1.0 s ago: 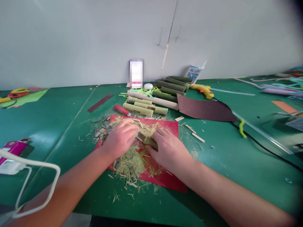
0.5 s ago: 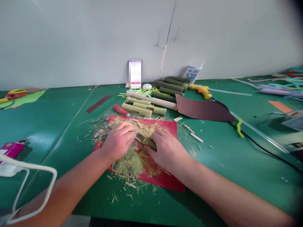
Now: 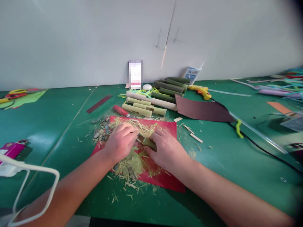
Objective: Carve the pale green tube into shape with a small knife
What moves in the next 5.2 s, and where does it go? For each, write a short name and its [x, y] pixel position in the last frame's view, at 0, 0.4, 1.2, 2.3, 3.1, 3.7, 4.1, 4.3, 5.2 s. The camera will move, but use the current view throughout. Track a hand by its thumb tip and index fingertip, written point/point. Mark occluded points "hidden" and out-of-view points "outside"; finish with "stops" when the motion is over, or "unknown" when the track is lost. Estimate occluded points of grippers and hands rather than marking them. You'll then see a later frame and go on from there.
pale green bamboo tube with a slot: [143, 139] [140, 137] [139, 135] [147, 133] [143, 132] [143, 132] [143, 132] [143, 132] [142, 135]
small dark piece of sandpaper: hidden hidden [119, 121] [139, 129] [141, 136] [145, 140] [143, 139] [144, 138] [126, 123]
left hand: [132, 131]/[136, 128] [131, 131]/[136, 128] [121, 121]/[124, 120] [137, 130]/[139, 130] [140, 137]/[141, 128] [143, 142]/[144, 140] [141, 138]/[139, 141] [141, 135]/[142, 135] [128, 122]/[128, 127]
right hand: [148, 144]/[153, 145] [148, 143]/[153, 145] [148, 143]/[154, 145] [148, 139]/[145, 128] [147, 140]/[146, 140] [149, 141]/[147, 145] [147, 142]/[148, 146] [147, 140]/[147, 143] [147, 142]/[151, 139]

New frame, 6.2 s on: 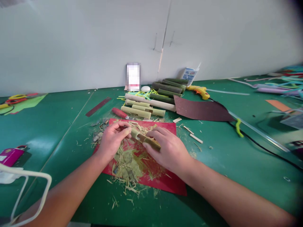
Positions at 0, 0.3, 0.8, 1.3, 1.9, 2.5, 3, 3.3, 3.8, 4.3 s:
small dark piece of sandpaper: [128, 129] [126, 129] [124, 130] [127, 132] [121, 130] hidden hidden hidden hidden hidden
left hand: [131, 128]/[130, 127] [132, 130]/[131, 127] [130, 132]/[129, 126] [131, 133]/[132, 129] [129, 130]/[129, 128] [130, 130]/[132, 131] [131, 131]/[133, 133] stops
right hand: [147, 143]/[147, 139] [147, 143]/[147, 139] [147, 146]/[150, 143] [147, 147]/[151, 145] [148, 147]/[151, 145] [147, 147]/[150, 146] [147, 147]/[149, 146] stops

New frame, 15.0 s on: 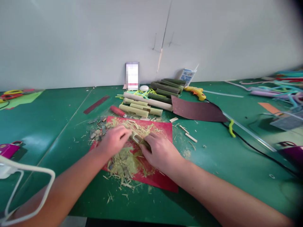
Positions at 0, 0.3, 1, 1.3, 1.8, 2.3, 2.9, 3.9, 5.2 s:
left hand: [129, 130]/[130, 132] [129, 130]/[130, 132] [126, 126]/[128, 124] [129, 128]/[129, 132] stops

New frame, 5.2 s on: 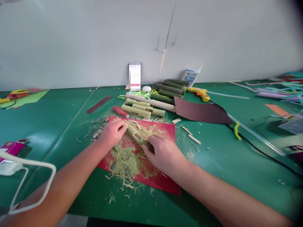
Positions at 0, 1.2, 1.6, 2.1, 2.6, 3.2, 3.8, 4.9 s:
small dark piece of sandpaper: hidden hidden hidden [122, 124] [122, 119] [122, 125] [126, 134] [125, 133]
left hand: [130, 129]/[130, 131] [132, 129]/[132, 132] [131, 128]/[132, 130] [132, 128]/[133, 130] [124, 120]/[126, 118] [127, 126]/[130, 122] [131, 128]/[132, 131] [130, 128]/[132, 129]

